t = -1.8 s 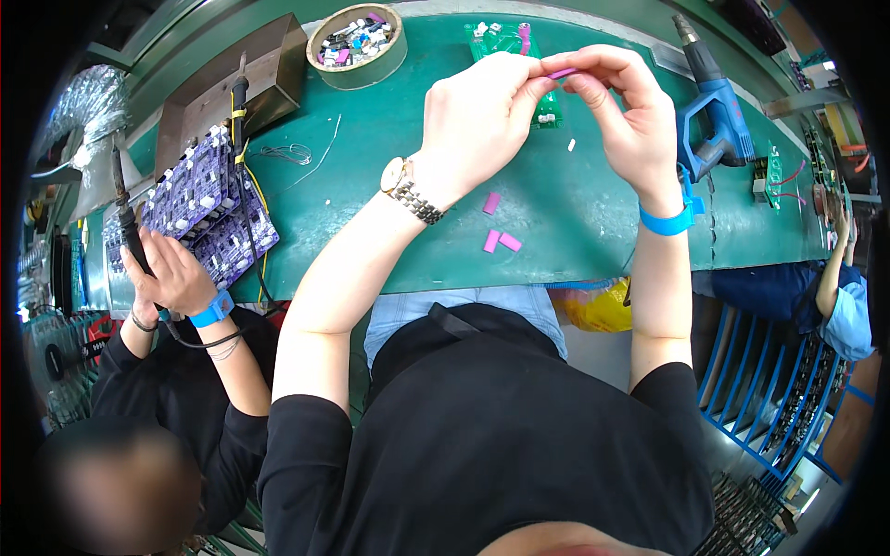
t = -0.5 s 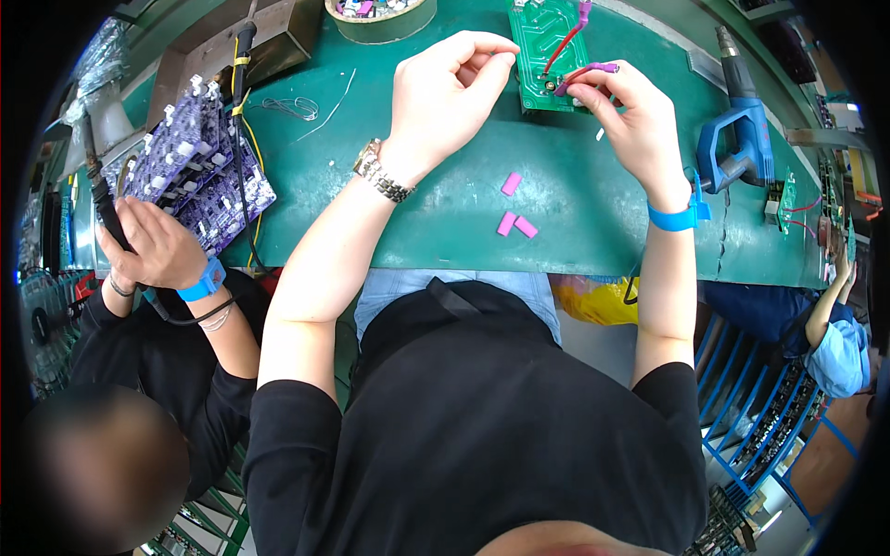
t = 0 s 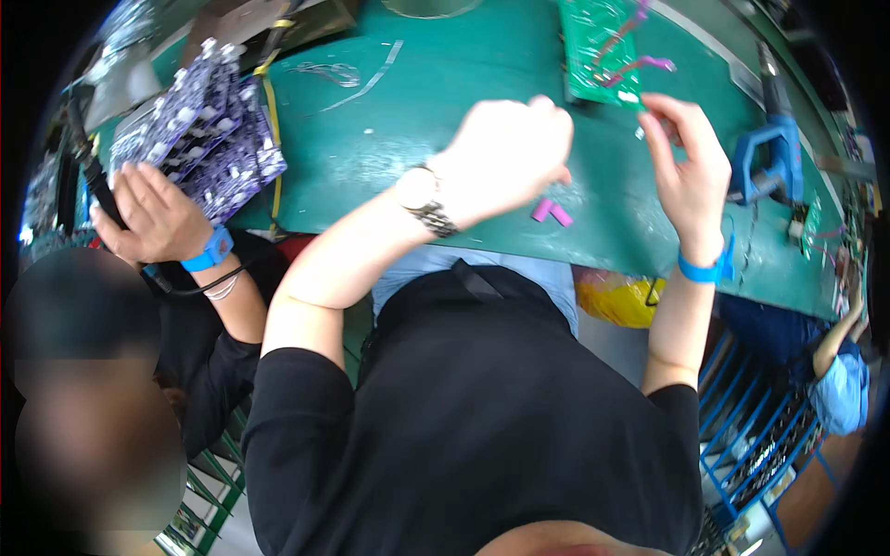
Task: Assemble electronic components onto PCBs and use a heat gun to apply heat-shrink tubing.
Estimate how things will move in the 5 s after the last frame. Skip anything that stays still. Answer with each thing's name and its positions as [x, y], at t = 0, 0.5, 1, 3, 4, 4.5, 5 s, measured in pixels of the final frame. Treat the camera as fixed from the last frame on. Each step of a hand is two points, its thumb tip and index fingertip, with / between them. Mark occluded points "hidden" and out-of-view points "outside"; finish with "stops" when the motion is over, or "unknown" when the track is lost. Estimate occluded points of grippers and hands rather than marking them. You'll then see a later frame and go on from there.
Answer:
pink heat-shrink sleeve: [553, 111] [559, 20] outside outside [651, 13] hidden hidden
left hand: [558, 173]/[545, 143] [551, 29]/[544, 11] outside outside [629, 29]/[626, 8] [616, 58]/[605, 45] [591, 73]/[585, 61]
right hand: [645, 120]/[650, 103] [615, 154]/[617, 146] [601, 162]/[603, 155] [601, 164]/[605, 154] [603, 162]/[604, 153] stops

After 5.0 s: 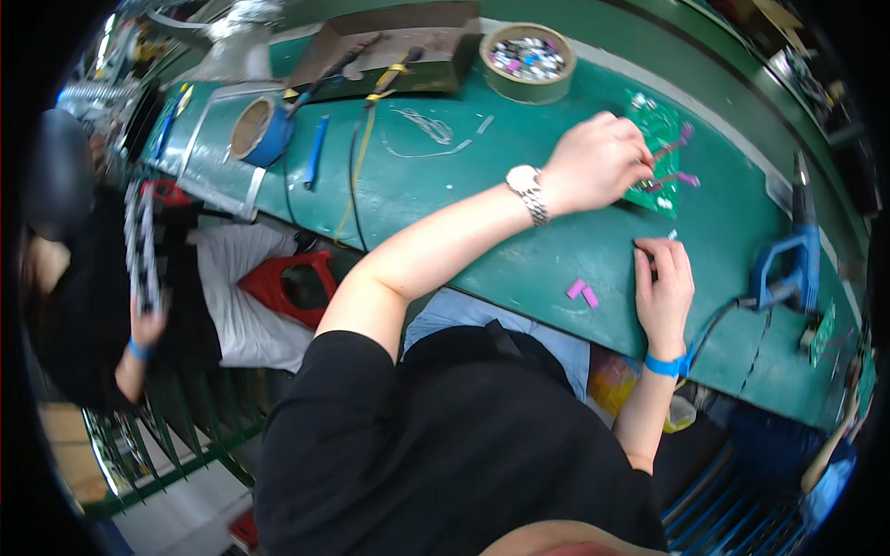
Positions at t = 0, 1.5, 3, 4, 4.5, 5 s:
green circuit board with red wires: [654, 153] [658, 154] [663, 106] stops
blue heat gun: [801, 250] [808, 262] [782, 277] [778, 269] [777, 273] [769, 274]
pink heat-shrink sleeve: [655, 186] [658, 181] [668, 129] stops
pink heat-shrink sleeve: hidden [647, 165] [654, 114] stops
left hand: [642, 175]/[639, 164] [629, 167]/[622, 153] [611, 57]/[613, 44] stops
right hand: [643, 254]/[644, 246] [791, 275]/[796, 288] [743, 356]/[747, 344] [735, 355]/[742, 339] [730, 357]/[740, 340] [722, 360]/[731, 343]

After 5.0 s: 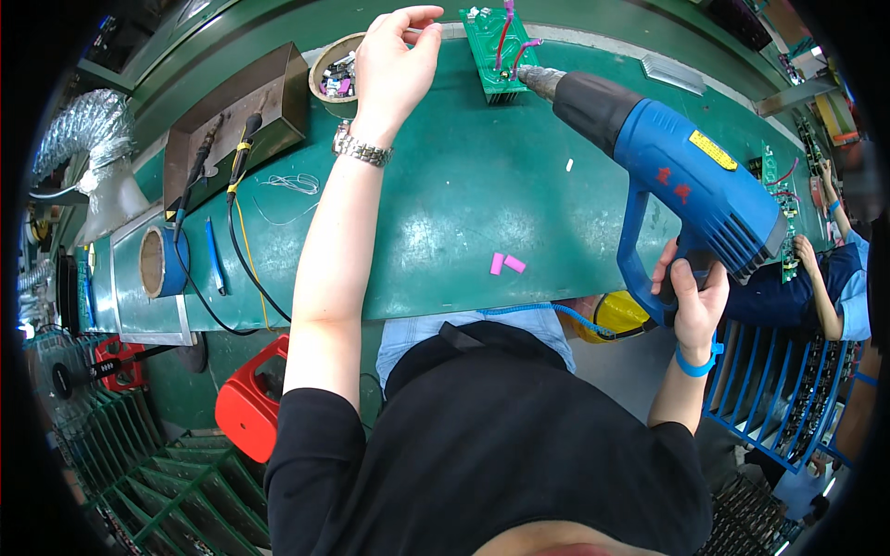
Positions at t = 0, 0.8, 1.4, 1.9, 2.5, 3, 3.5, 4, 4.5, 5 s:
blue heat gun: [679, 164] [638, 199] [636, 201] [632, 202] [651, 201] [640, 203] [648, 200] [714, 154] [712, 108] [718, 117]
pink heat-shrink sleeve: [513, 74] [513, 74] [513, 74] [513, 74] [513, 74] [513, 74] [513, 74] [513, 74] [513, 74] [582, 87]
pink heat-shrink sleeve: [498, 64] [498, 64] [498, 64] [498, 64] [498, 64] [498, 64] [498, 64] [498, 64] [498, 64] [557, 71]
left hand: [438, 29]/[429, 17] [436, 29]/[427, 16] [435, 28]/[427, 16] [435, 28]/[427, 16] [437, 27]/[429, 15] [435, 29]/[427, 17] [435, 29]/[426, 16] [421, 26]/[419, 11] [417, 23]/[417, 11] [413, 21]/[413, 7]
right hand: [675, 262]/[677, 240] [634, 285]/[634, 275] [627, 285]/[627, 276] [622, 291]/[622, 277] [625, 292]/[631, 275] [629, 287]/[626, 278] [634, 282]/[634, 273] [692, 228]/[691, 224] [716, 131]/[699, 135] [557, 73]/[572, 42]

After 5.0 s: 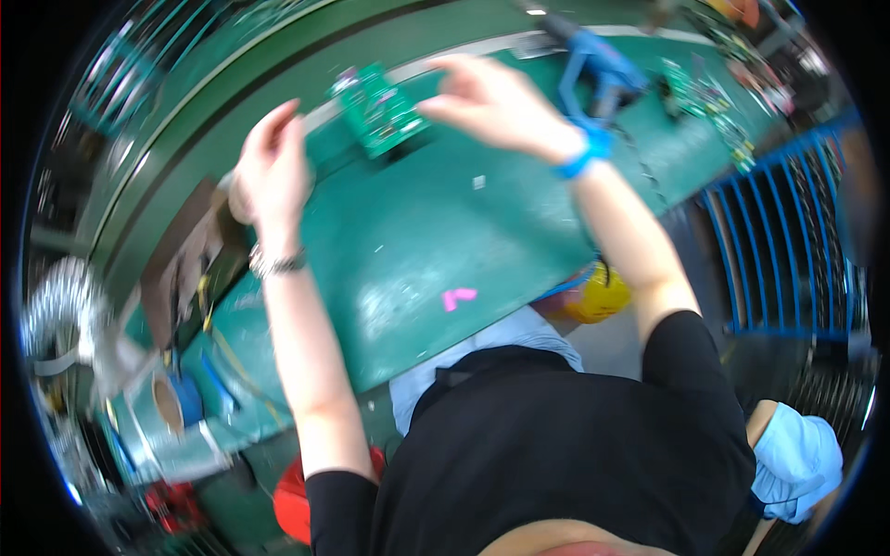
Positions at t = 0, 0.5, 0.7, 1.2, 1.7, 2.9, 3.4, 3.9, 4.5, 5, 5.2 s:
green circuit board with red wires: [378, 108] [479, 121] [669, 196] [682, 131] [701, 127] [684, 128] [684, 128] [684, 128] [688, 114] [701, 126] [697, 124]
pink heat-shrink sleeve: [440, 116] [521, 105] [702, 189] hidden hidden hidden hidden hidden hidden hidden hidden
pink heat-shrink sleeve: [418, 112] [485, 95] [668, 174] hidden hidden hidden hidden hidden hidden hidden hidden
left hand: [291, 122]/[286, 108] [264, 130]/[262, 116] [268, 129]/[267, 117] [269, 138]/[268, 126] [286, 125]/[287, 111] [353, 113]/[355, 99] [357, 114]/[365, 107] [296, 138]/[296, 125] [309, 126]/[310, 110] [307, 120]/[310, 100] [335, 112]/[338, 90]
right hand: [428, 109]/[434, 70] [498, 27]/[489, 40] [699, 103]/[683, 113] [680, 112]/[677, 114] [700, 107]/[698, 111] [707, 74]/[692, 64] unknown

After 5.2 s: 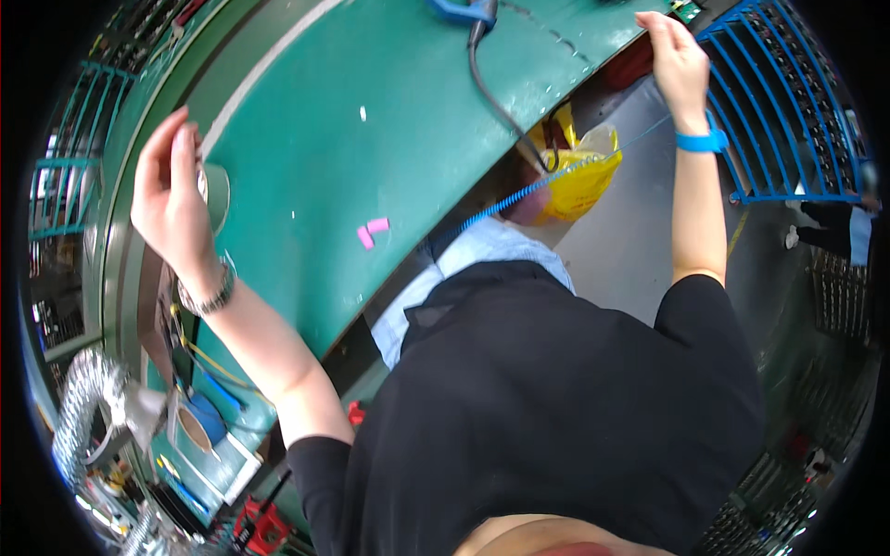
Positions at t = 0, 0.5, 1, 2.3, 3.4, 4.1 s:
left hand: [183, 133]/[181, 115] [184, 346]/[157, 308] [319, 297]/[314, 283] [318, 291]/[314, 283] [317, 301]/[319, 292] [373, 325]/[379, 317]
right hand: [652, 20]/[642, 12] [677, 241]/[681, 203] [559, 274]/[541, 254] [432, 212]/[418, 205] [411, 159]/[393, 155] [397, 206]/[376, 196]

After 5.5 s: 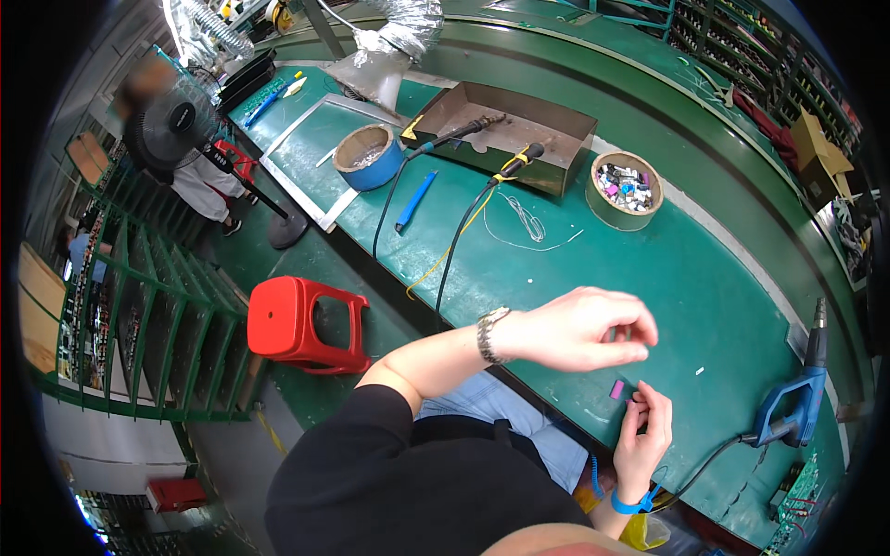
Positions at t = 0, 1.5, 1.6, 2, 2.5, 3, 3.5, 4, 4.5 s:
pink heat-shrink sleeve: [627, 406] [627, 406] [627, 406] [627, 406] [626, 401] [626, 397] [622, 396] [619, 388] [638, 406]
left hand: [639, 356]/[645, 341] [655, 285]/[661, 287] [655, 285]/[661, 287] [655, 288]/[662, 290] [631, 277]/[640, 277] [635, 274]/[642, 275] [630, 272]/[639, 271] [639, 277]/[647, 272] [662, 290]/[662, 286]
right hand: [636, 406]/[641, 387] [638, 411]/[643, 393] [636, 411]/[641, 393] [651, 410]/[658, 393] [643, 406]/[635, 400] [644, 404]/[651, 385] [634, 404]/[650, 384] [639, 402]/[645, 386] [660, 410]/[664, 394]

